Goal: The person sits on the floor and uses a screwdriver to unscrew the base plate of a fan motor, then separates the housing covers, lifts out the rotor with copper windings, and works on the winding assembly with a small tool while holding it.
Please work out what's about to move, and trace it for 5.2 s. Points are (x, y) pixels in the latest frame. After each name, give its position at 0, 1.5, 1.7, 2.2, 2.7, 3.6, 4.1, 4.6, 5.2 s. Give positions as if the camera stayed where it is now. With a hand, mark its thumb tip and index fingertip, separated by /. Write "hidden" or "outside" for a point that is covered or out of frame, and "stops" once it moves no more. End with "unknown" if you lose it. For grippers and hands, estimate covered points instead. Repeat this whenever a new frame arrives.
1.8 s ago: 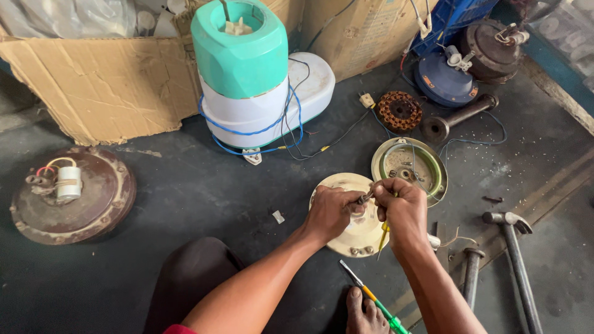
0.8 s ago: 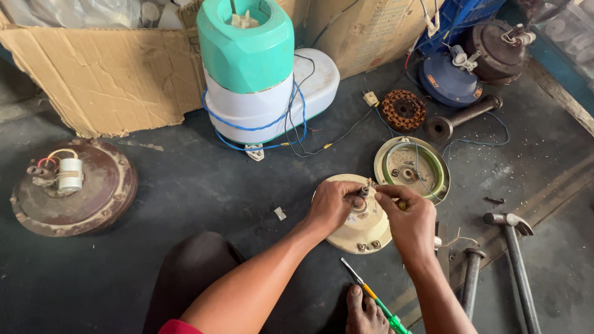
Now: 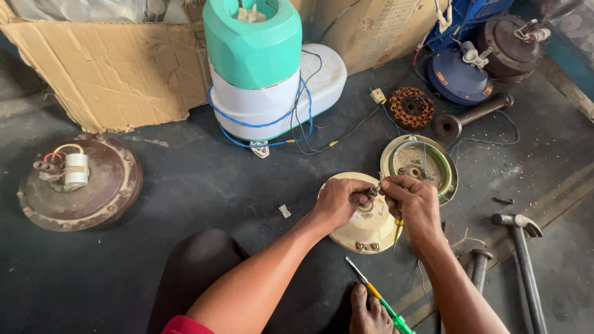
small yellow screwdriver: (398, 227) (387, 225) (406, 243) (383, 210) (381, 251) (378, 261) (371, 265) (381, 214) (385, 215)
left hand: (364, 198)/(374, 187) (366, 198)/(372, 189) (366, 198)/(372, 186) (373, 186)/(370, 179) (373, 184)/(368, 177) (370, 180)/(368, 176) (370, 180)/(367, 176) (367, 178)/(366, 177) (366, 177)/(363, 174)
right hand: (385, 182)/(381, 181) (386, 181)/(380, 178) (382, 203)/(380, 189) (362, 202)/(368, 193) (369, 201)/(366, 206) (369, 205)/(366, 204) (368, 203)/(371, 200) stops

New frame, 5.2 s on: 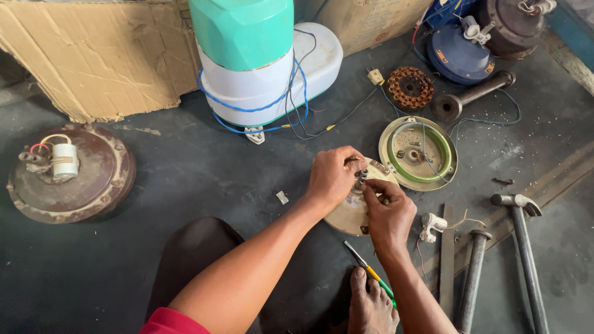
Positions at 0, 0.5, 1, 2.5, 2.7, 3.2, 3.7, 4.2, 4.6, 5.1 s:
small yellow screwdriver: (384, 199) (387, 198) (386, 197) (382, 198) (377, 242) hidden hidden hidden hidden hidden
left hand: (365, 162)/(361, 158) (367, 161)/(363, 160) (362, 159)/(362, 159) (366, 165)/(362, 158) (365, 162)/(361, 161) (354, 157)/(354, 158) (355, 154)/(354, 155) stops
right hand: (366, 186)/(369, 182) (363, 187)/(369, 181) (364, 185)/(367, 182) (357, 185)/(362, 183) (355, 188)/(364, 180) (360, 185)/(365, 176) (351, 188)/(358, 174) (350, 184)/(359, 174) (355, 181)/(365, 174) (354, 180)/(359, 172)

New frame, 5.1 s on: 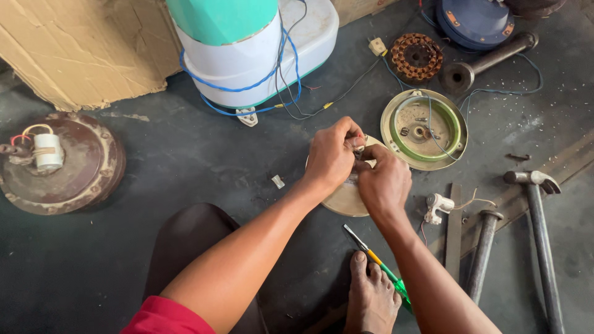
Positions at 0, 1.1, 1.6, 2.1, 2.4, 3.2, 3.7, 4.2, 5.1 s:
cream fan motor cover plate: (353, 180) (352, 183) (352, 184) (352, 185) (352, 179) (354, 174) (370, 152) (344, 161) (351, 161)
copper-wound stator with shaft and red wires: hidden hidden hidden hidden hidden hidden (365, 165) (341, 170) (343, 177)
small yellow screwdriver: hidden (375, 174) (371, 172) (372, 174) (377, 172) (397, 198) (413, 218) stops
left hand: (361, 135)/(357, 137) (367, 140)/(365, 140) (366, 139)/(364, 139) (361, 137)/(363, 138) (366, 138)/(361, 136) (359, 126)/(359, 130) (337, 118)/(343, 136) (318, 126)/(316, 148) (333, 139)/(331, 147)
right hand: (356, 161)/(362, 153) (357, 168)/(361, 154) (357, 168)/(361, 157) (356, 166)/(363, 160) (368, 172)/(367, 149) (375, 209)/(366, 169) (395, 164)/(396, 141) (386, 149)/(375, 157) (337, 200)/(355, 145)

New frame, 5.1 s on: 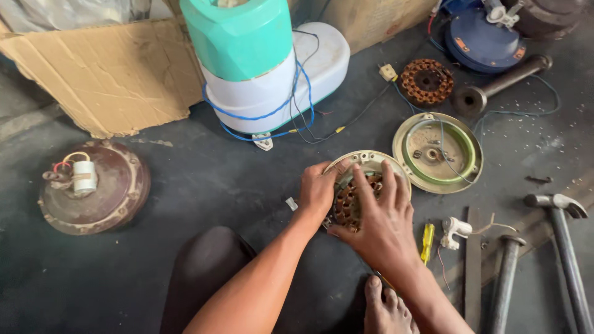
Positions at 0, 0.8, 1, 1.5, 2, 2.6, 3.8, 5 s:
cream fan motor cover plate: (364, 182) (342, 178) (347, 176) (317, 169) (291, 164) stops
copper-wound stator with shaft and red wires: (356, 199) (377, 189) (419, 178) (430, 220) (393, 230) (370, 202) (327, 151) (342, 167)
left hand: (345, 161)/(344, 168) (313, 128)/(314, 131) (330, 150)/(316, 140) (284, 157)/(276, 148) (392, 206)/(410, 194) (375, 174)/(377, 164) (290, 121)/(323, 108) (316, 131)/(347, 125)
right hand: (350, 221)/(368, 166) (353, 223)/(389, 148) (392, 201)/(432, 139) (501, 207)/(403, 184) (440, 200)/(378, 195) (397, 201)/(378, 185) (356, 165)/(368, 164) (367, 184)/(365, 174)

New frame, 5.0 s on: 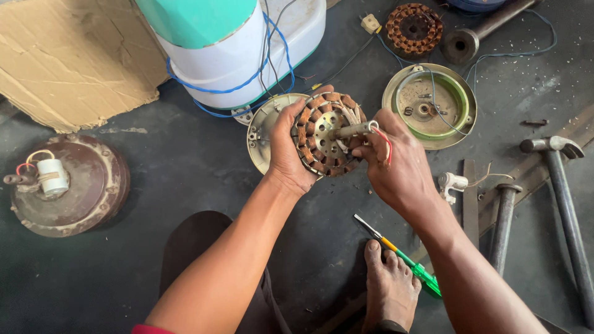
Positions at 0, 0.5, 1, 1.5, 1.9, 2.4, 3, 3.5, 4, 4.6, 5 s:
copper-wound stator with shaft and red wires: (330, 134) (331, 138) (319, 131) (321, 134) (330, 138) (336, 145) (336, 144) (338, 148) (337, 145) stops
small yellow screwdriver: (420, 210) (420, 210) (425, 191) (425, 185) (397, 165) (379, 169) (377, 171) (367, 171) (356, 179) (394, 174) (371, 161)
left hand: (299, 98)/(332, 88) (296, 106)/(326, 97) (278, 107)/(305, 95) (284, 108)/(307, 98) (293, 108)/(318, 98) (305, 113)/(329, 102) (305, 113)/(329, 102) (304, 114)/(330, 104) (302, 116)/(326, 101) (298, 111)/(327, 91) (302, 116)/(326, 95)
right hand: (358, 149)/(355, 139) (374, 139)/(370, 138) (410, 212)/(421, 195) (437, 186)/(449, 178) (397, 176)/(408, 173) (381, 186)/(379, 167) (385, 179)/(366, 174) (369, 187)/(367, 169) (348, 196)/(354, 167) (389, 188)/(393, 166) (370, 181)/(373, 164)

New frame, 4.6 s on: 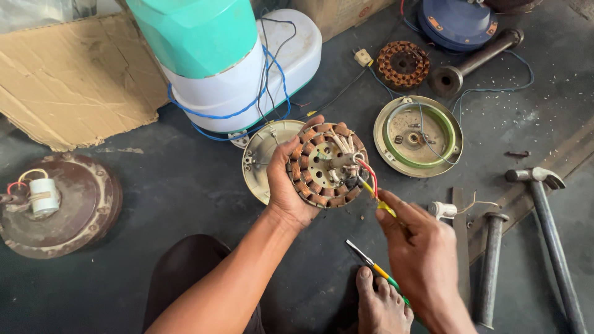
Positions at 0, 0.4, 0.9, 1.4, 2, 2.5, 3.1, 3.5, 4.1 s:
copper-wound stator with shaft and red wires: (327, 166) (331, 167) (326, 166) (325, 164) (320, 162) (325, 168) (330, 173) (319, 165) (339, 184)
small yellow screwdriver: (382, 204) (357, 193) (343, 202) (365, 197) (441, 197) (376, 201) (381, 185) (410, 209) (377, 243)
left hand: (293, 137)/(321, 118) (297, 141)/(320, 122) (294, 143)/(314, 120) (290, 138)/(313, 118) (282, 138)/(309, 117) (292, 140)/(318, 121) (300, 148)/(317, 132) (280, 139)/(304, 123) (273, 143)/(324, 108)
right hand: (380, 213)/(384, 192) (361, 206)/(364, 189) (340, 216)/(346, 190) (369, 218)/(369, 194) (429, 199)/(435, 182) (380, 214)/(378, 193) (399, 209)/(393, 191) (414, 223)/(417, 214) (369, 247)/(375, 230)

